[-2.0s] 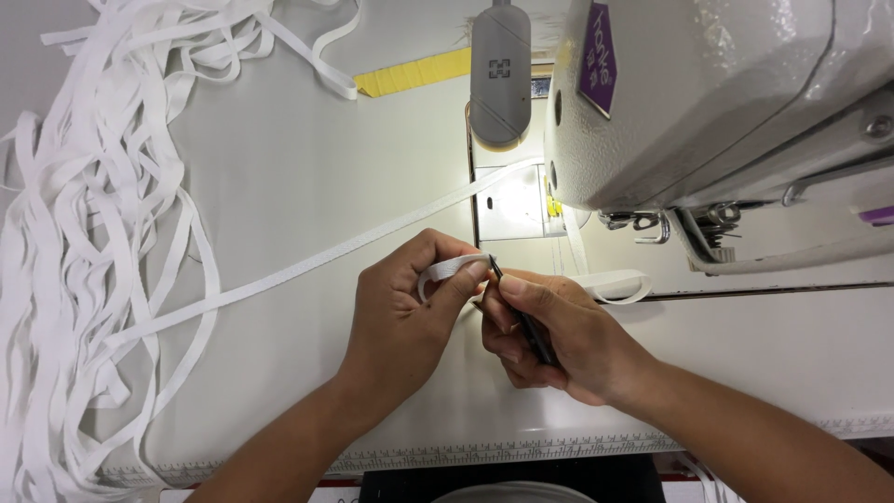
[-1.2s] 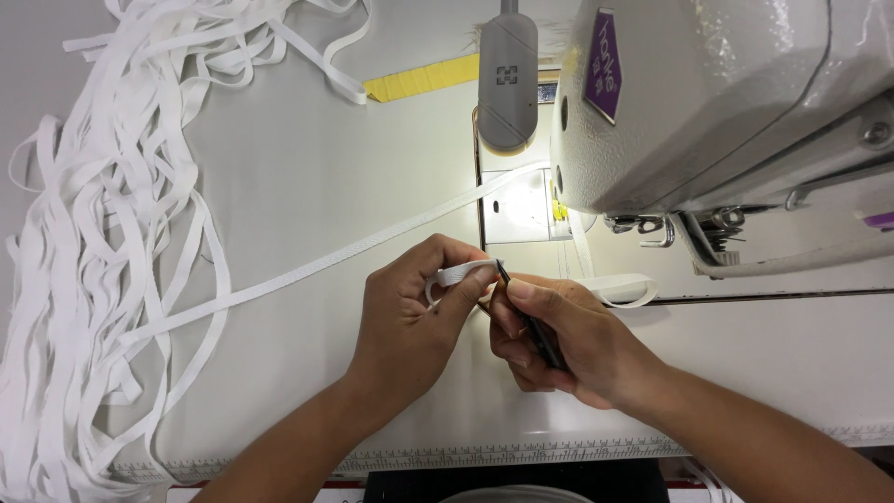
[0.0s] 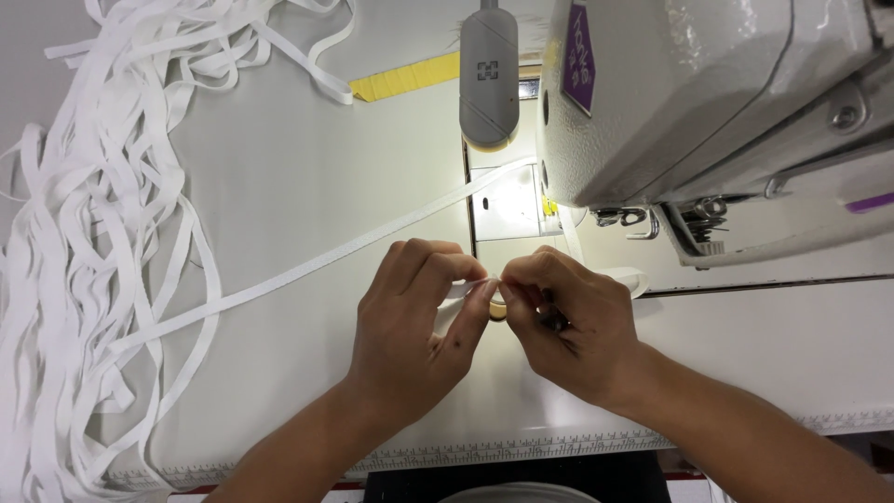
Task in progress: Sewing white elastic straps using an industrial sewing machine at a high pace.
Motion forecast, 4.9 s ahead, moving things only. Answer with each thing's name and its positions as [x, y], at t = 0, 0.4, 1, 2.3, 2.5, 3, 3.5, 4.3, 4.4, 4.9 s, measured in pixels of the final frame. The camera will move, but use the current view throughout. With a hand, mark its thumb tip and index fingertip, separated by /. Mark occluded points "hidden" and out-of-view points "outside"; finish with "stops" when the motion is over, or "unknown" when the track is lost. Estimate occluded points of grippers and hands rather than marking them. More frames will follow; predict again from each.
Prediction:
black thread snips: [550, 307] [553, 306] [519, 336] [518, 322] [517, 316] [522, 316] [523, 320] [549, 288] [543, 289] [532, 310]
white elastic strap: [472, 286] [471, 280] [446, 275] [443, 270] [443, 272] [446, 274] [447, 280] [476, 288] [477, 294] [462, 292]
left hand: [484, 281]/[477, 281] [479, 283]/[484, 281] [459, 274]/[460, 279] [461, 269]/[458, 274] [466, 273]/[458, 278] [465, 273]/[459, 278] [466, 277]/[463, 282] [484, 287]/[483, 296] stops
right hand: [513, 285]/[512, 298] [507, 283]/[507, 293] [492, 304]/[490, 342] [496, 291]/[492, 334] [497, 282]/[491, 332] [502, 286]/[490, 335] [498, 283]/[494, 339] [493, 292]/[497, 278] [503, 279]/[501, 287] [505, 285]/[494, 292]

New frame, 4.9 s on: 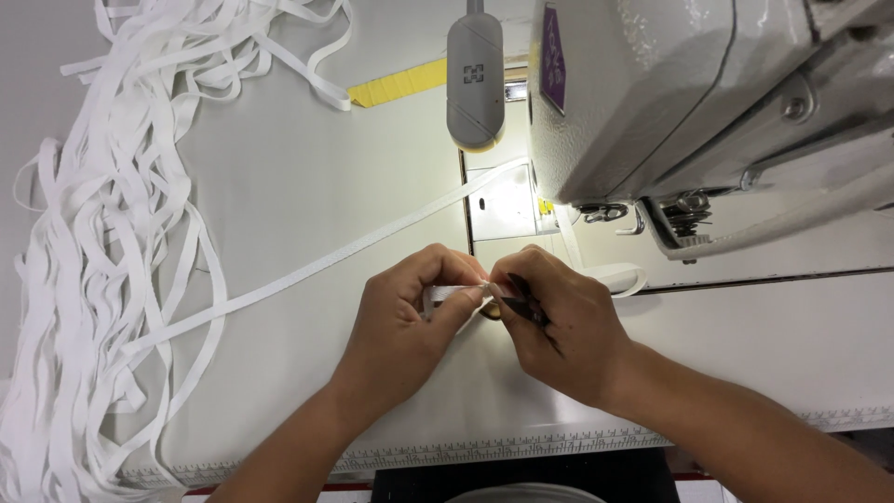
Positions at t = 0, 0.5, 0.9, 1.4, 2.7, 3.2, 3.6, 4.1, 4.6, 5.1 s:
black thread snips: [528, 307] [525, 329] [519, 321] [514, 320] [499, 308] [486, 288] [580, 350] outside hidden hidden
white elastic strap: [458, 291] [437, 283] [434, 284] [439, 286] [439, 283] [438, 287] [450, 289] [499, 363] [591, 451] outside
left hand: [485, 290]/[481, 295] [457, 275]/[457, 281] [455, 272]/[458, 281] [457, 277]/[462, 285] [463, 278]/[466, 282] [465, 279]/[465, 282] [469, 288]/[460, 295] [483, 366]/[488, 364] [612, 446]/[616, 448] outside
right hand: [501, 283]/[490, 290] [495, 296]/[484, 339] [490, 285]/[480, 332] [488, 283]/[486, 332] [487, 285]/[489, 334] [492, 286]/[490, 332] [587, 361]/[556, 378] outside outside outside

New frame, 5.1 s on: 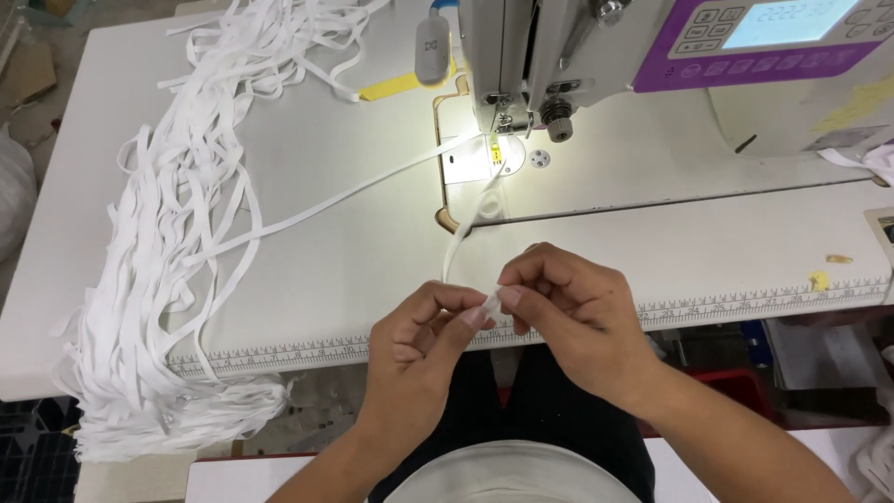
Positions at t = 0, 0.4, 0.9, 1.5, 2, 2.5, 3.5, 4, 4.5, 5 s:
white elastic strap: [487, 305] [484, 308] [499, 302] [497, 301] [499, 305] [493, 308] [496, 308] [502, 333] [491, 313] [497, 329]
left hand: [478, 311]/[489, 310] [457, 286]/[459, 305] [494, 310]/[500, 317] [488, 307]/[491, 307] [482, 300]/[487, 309] [461, 296]/[465, 310] [477, 311]/[491, 309] [494, 320]/[503, 310] [486, 310]/[488, 310] [491, 319]/[490, 328]
right hand: [507, 291]/[504, 298] [515, 294]/[513, 308] [509, 299]/[506, 304] [510, 300]/[509, 311] [515, 304]/[512, 314] [518, 294]/[513, 307] [510, 297]/[506, 301] [504, 312]/[497, 321] [497, 310]/[492, 335] [515, 313]/[509, 327]

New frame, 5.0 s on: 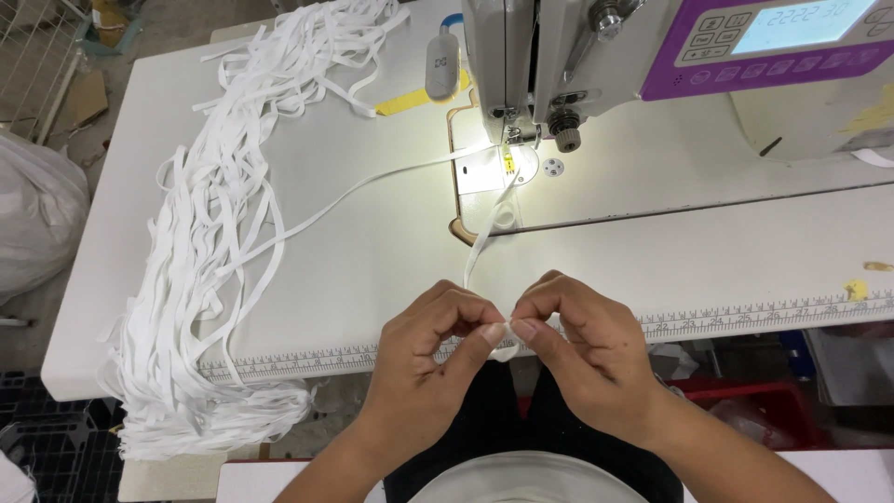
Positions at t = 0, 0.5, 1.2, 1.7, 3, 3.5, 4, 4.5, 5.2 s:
white elastic strap: [506, 335] [512, 341] [512, 320] [517, 333] [517, 307] [516, 320] [526, 321] [512, 324] [506, 337]
left hand: [499, 326]/[499, 335] [502, 332]/[504, 340] [502, 333]/[509, 323] [498, 336]/[505, 332] [508, 322]/[509, 305] [508, 323]/[514, 322] [513, 327]/[527, 327] [500, 322]/[521, 326] [494, 328]/[503, 329]
right hand: [524, 320]/[518, 334] [546, 312]/[541, 328] [535, 326]/[528, 328] [543, 324]/[540, 329] [526, 317]/[519, 317] [530, 311]/[525, 316] [543, 313]/[539, 316] [532, 335]/[527, 331] [512, 327]/[517, 341]

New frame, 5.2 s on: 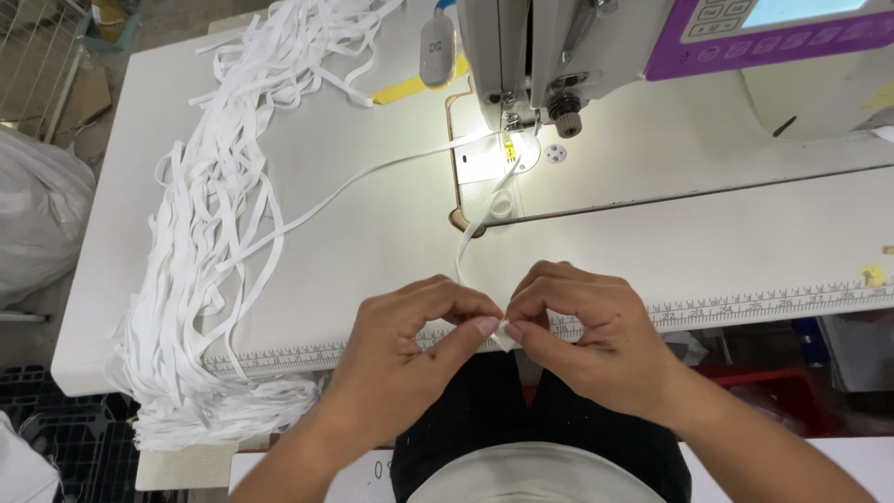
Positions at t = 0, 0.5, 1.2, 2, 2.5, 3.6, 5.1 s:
white elastic strap: [503, 331] [493, 313] [501, 319] [490, 298] [496, 309] [512, 318] [482, 212]
left hand: [491, 323]/[500, 323] [481, 315]/[487, 321] [489, 321]/[497, 319] [488, 319]/[493, 323] [490, 326]/[494, 332] [502, 319]/[507, 328] [472, 194]/[471, 183]
right hand: [509, 321]/[514, 335] [504, 315]/[500, 320] [512, 320]/[510, 329] [511, 323]/[510, 323] [522, 330]/[519, 332] [536, 314]/[533, 320] unknown

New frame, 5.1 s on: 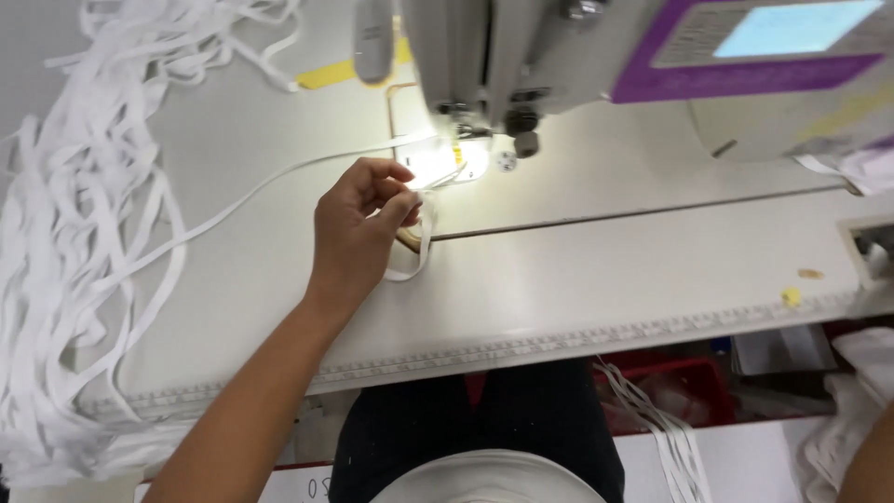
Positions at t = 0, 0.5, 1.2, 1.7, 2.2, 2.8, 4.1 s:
black thread snips: hidden hidden [530, 270] [433, 198] [434, 197] [439, 200] [443, 198]
white elastic strap: [423, 219] [397, 181] [389, 164] stops
left hand: [412, 198]/[411, 186] [380, 169]/[388, 161] [374, 166]/[371, 168] [380, 177]/[377, 176] [384, 181]/[380, 179] [382, 178]/[375, 164] [388, 184]/[381, 168]

